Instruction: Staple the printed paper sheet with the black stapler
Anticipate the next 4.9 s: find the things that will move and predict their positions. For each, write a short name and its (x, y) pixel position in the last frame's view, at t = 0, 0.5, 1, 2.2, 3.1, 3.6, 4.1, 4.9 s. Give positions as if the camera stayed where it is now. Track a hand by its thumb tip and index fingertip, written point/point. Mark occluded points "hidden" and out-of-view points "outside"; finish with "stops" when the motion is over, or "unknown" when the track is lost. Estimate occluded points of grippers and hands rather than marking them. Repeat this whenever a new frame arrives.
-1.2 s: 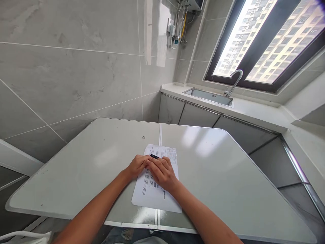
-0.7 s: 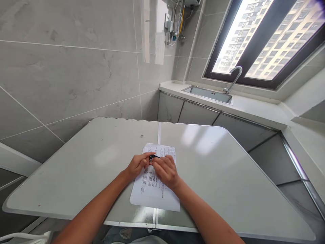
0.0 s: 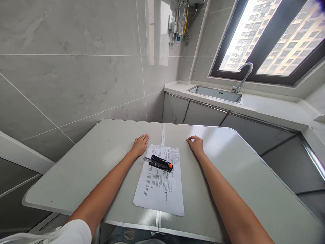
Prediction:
black stapler with orange button: (160, 164) (160, 164) (160, 164) (160, 164) (160, 164) (160, 164) (161, 165) (195, 155)
left hand: (146, 142)/(150, 137) (143, 148)/(146, 148) (148, 152)/(150, 152) (148, 161)/(151, 159) (148, 162)/(151, 160) (143, 159)/(145, 160) (150, 162)/(150, 162) (156, 171)/(161, 161)
right hand: (186, 139)/(188, 141) (188, 149)/(189, 151) (186, 152)/(184, 154) (186, 152)/(186, 156) (185, 152)/(186, 156) (185, 149)/(186, 153) (161, 169)/(159, 162) (193, 157)/(192, 151)

